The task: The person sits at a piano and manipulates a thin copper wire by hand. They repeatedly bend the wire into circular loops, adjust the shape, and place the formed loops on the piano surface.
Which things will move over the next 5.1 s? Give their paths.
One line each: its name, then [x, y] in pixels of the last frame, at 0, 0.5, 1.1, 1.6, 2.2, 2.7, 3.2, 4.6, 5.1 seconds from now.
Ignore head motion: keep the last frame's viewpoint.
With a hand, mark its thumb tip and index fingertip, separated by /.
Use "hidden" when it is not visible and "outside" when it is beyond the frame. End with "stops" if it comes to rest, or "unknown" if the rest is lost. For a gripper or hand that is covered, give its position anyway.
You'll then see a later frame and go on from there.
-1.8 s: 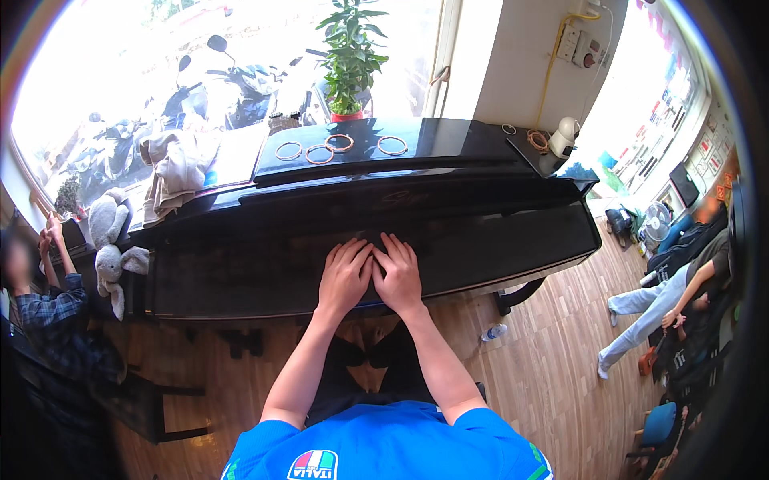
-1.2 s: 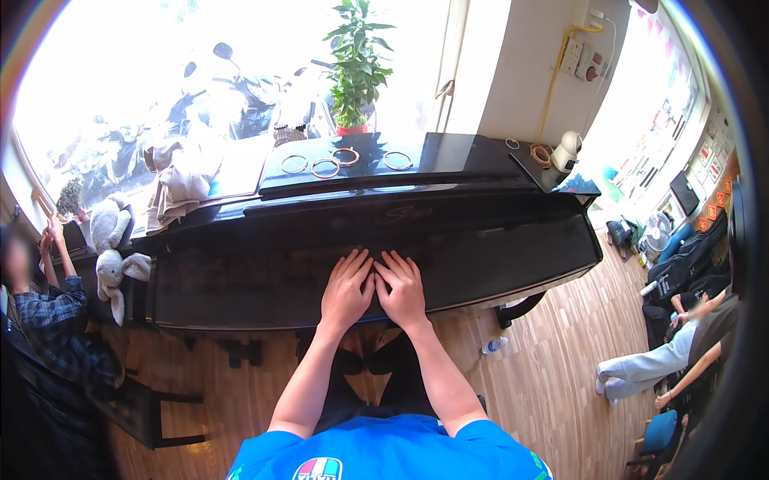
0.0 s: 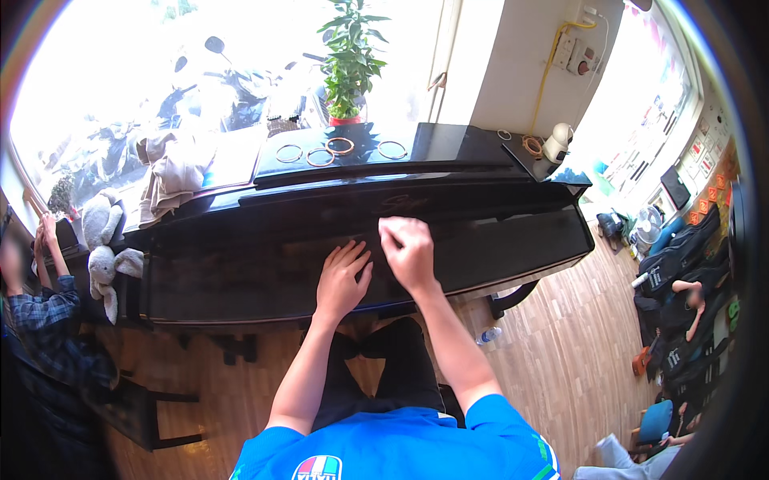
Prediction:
thin copper wire: [392, 150] [388, 153] [357, 259] [353, 251] [366, 248] [362, 246] [363, 244] [356, 248] [354, 244]
left hand: [369, 266]/[369, 253] [372, 265]/[369, 255] [351, 247]/[355, 242] [347, 244]/[346, 238] [355, 248]/[355, 241] [346, 245]/[346, 238] [349, 246]/[349, 240] [344, 247]/[347, 243] [338, 244]/[343, 239]
right hand: [385, 231]/[384, 225] [389, 162]/[396, 158] [368, 253]/[364, 248] [369, 260]/[365, 257] [378, 247]/[380, 247] [376, 248]/[377, 248] [378, 247]/[379, 245] [383, 246]/[379, 242] [372, 257]/[371, 239]

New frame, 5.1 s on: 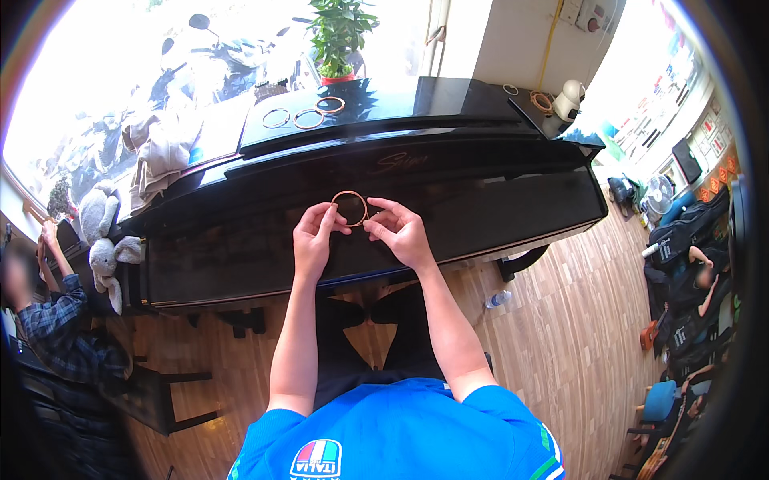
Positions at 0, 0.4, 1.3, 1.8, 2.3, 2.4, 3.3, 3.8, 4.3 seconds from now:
thin copper wire: [350, 209] [346, 213] [358, 223] [358, 219] [346, 219] [348, 219] [360, 223] [357, 222] [361, 229]
left hand: [333, 210]/[338, 205] [331, 208]/[335, 204] [351, 217]/[352, 213] [345, 216]/[349, 212] [337, 212]/[339, 207] [339, 211]/[341, 206] [347, 217]/[349, 212] [343, 216]/[348, 211] [351, 220]/[353, 214]
right hand: [369, 223]/[368, 203] [375, 213]/[372, 205] [368, 227]/[362, 218] [375, 217]/[369, 210] [365, 228]/[362, 221] [363, 230]/[361, 222] [381, 213]/[377, 207] [377, 215]/[384, 191] [364, 215]/[361, 213]

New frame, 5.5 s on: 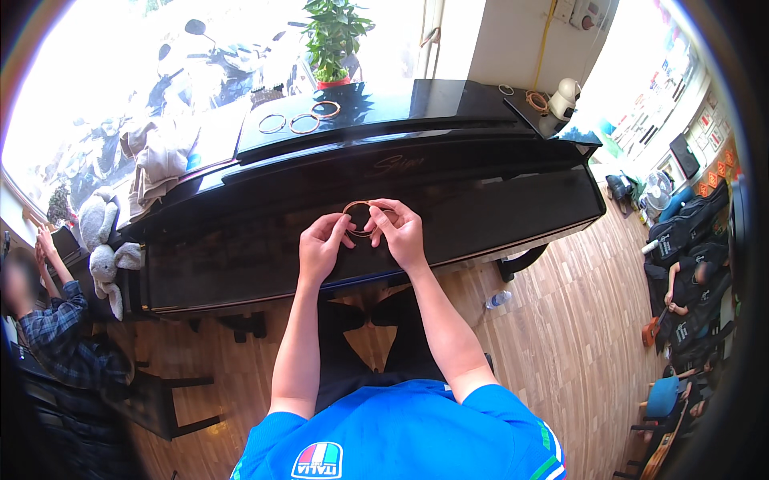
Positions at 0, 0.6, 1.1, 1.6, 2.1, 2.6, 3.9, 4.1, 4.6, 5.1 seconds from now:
thin copper wire: [358, 218] [348, 222] [355, 233] [356, 232] [359, 233] [349, 251] [350, 263] [362, 260] [409, 265] [399, 293]
left hand: [346, 219]/[349, 216] [334, 214]/[339, 209] [343, 220]/[350, 215] [346, 220]/[351, 214] [352, 224]/[355, 215] [348, 232]/[354, 231] [317, 208]/[326, 207] [323, 211]/[334, 207] [306, 207]/[324, 203] [326, 214]/[339, 200]
right hand: [376, 209]/[370, 203] [388, 202]/[378, 197] [389, 196]/[387, 185] [374, 212]/[371, 203] [369, 211]/[365, 212] [351, 216]/[348, 213] [360, 235]/[360, 243] [373, 232]/[369, 237] [423, 255]/[417, 254] [411, 279]/[402, 281]

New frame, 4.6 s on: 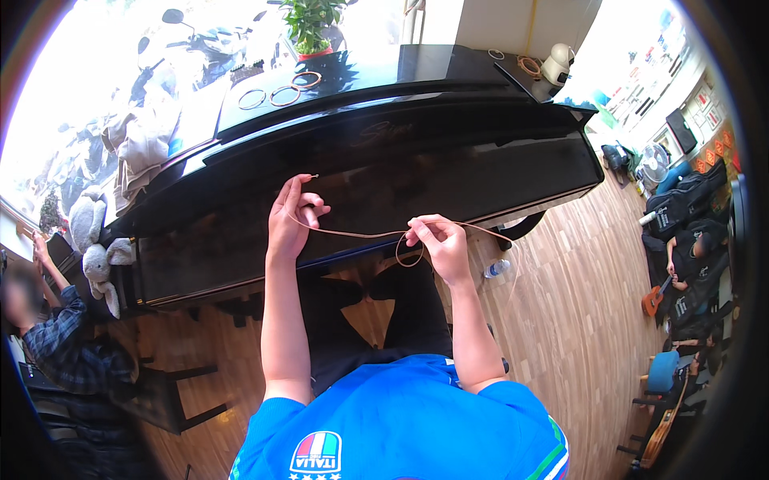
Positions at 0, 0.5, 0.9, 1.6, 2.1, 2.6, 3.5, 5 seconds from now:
thin copper wire: [402, 235] [393, 264] [370, 285] [386, 272] [359, 299] [350, 292] [333, 228] [198, 166]
left hand: [292, 181]/[310, 176] [312, 186]/[325, 172] [320, 189]/[330, 176] [368, 251]/[373, 242] [311, 273]/[317, 255] [284, 268]/[277, 245] [328, 237]/[330, 232] [184, 170]/[185, 170]
right hand: [416, 224]/[410, 223] [405, 249]/[396, 252] [381, 277]/[382, 292] [417, 271]/[400, 273] [386, 308]/[378, 311] [386, 303]/[382, 303] [353, 272]/[342, 248] [260, 65]/[263, 63]

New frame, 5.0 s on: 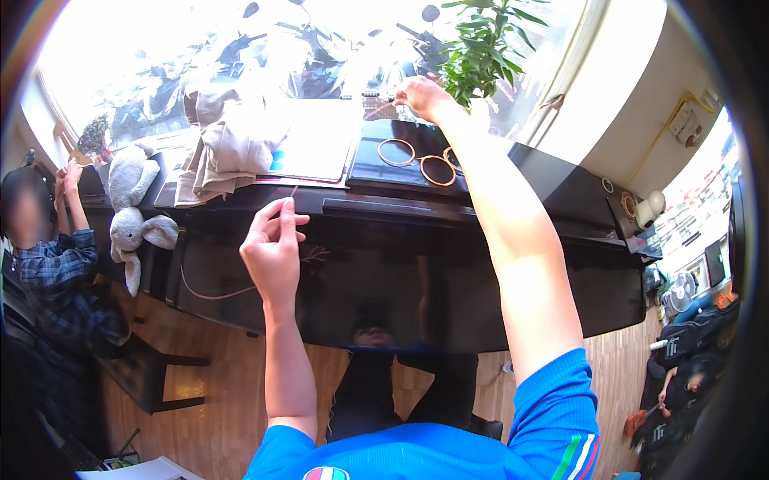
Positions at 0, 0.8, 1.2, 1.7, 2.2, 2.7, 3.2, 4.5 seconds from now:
thin copper wire: [294, 192] [311, 195] [320, 184] [339, 185] [326, 191] [344, 211] [366, 223] [344, 227]
thicker copper wire coil: [455, 158] [455, 158] [455, 158] [455, 158] [455, 158] [455, 158] [455, 158] [475, 277]
left hand: [289, 204]/[287, 200] [312, 214]/[316, 199] [315, 208]/[313, 189] [314, 167]/[306, 160] [318, 200]/[314, 190] [303, 179]/[294, 167] [410, 151]/[413, 138] [457, 271]/[455, 253]
right hand: [393, 102]/[395, 101] [406, 118]/[409, 116] [446, 137]/[440, 123] [525, 204]/[525, 194] [519, 205]/[522, 199] [521, 208]/[525, 201] [521, 210]/[522, 201] [515, 243]/[524, 230]

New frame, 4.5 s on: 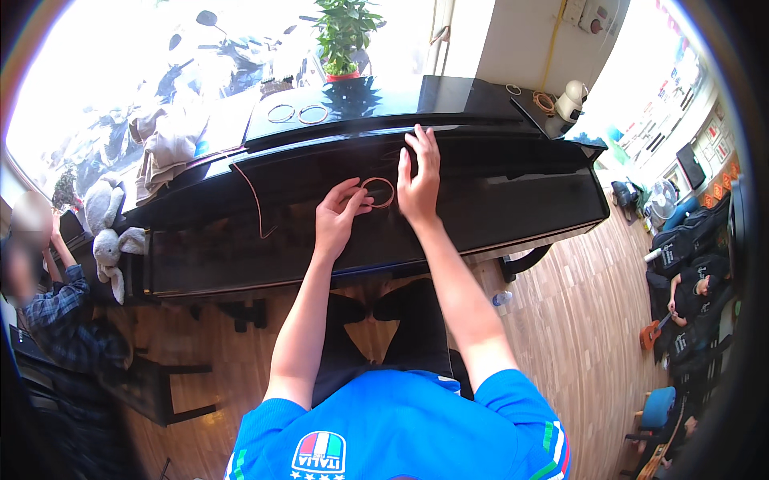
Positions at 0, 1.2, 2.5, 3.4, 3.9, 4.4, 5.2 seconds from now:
thicker copper wire coil: [377, 192] [381, 204] [377, 203] [373, 204] [374, 204] [363, 201] [363, 201]
left hand: [361, 192]/[359, 180] [365, 200]/[373, 200] [369, 201]/[368, 191] [362, 197]/[368, 194] [356, 194]/[366, 201] [342, 188]/[353, 193] [347, 190]/[354, 189]
right hand: [405, 153]/[410, 138] [390, 195]/[387, 193] [389, 196]/[384, 194] [383, 201]/[380, 199] [403, 190]/[386, 189] [397, 193]/[391, 184] [387, 200]/[383, 198]

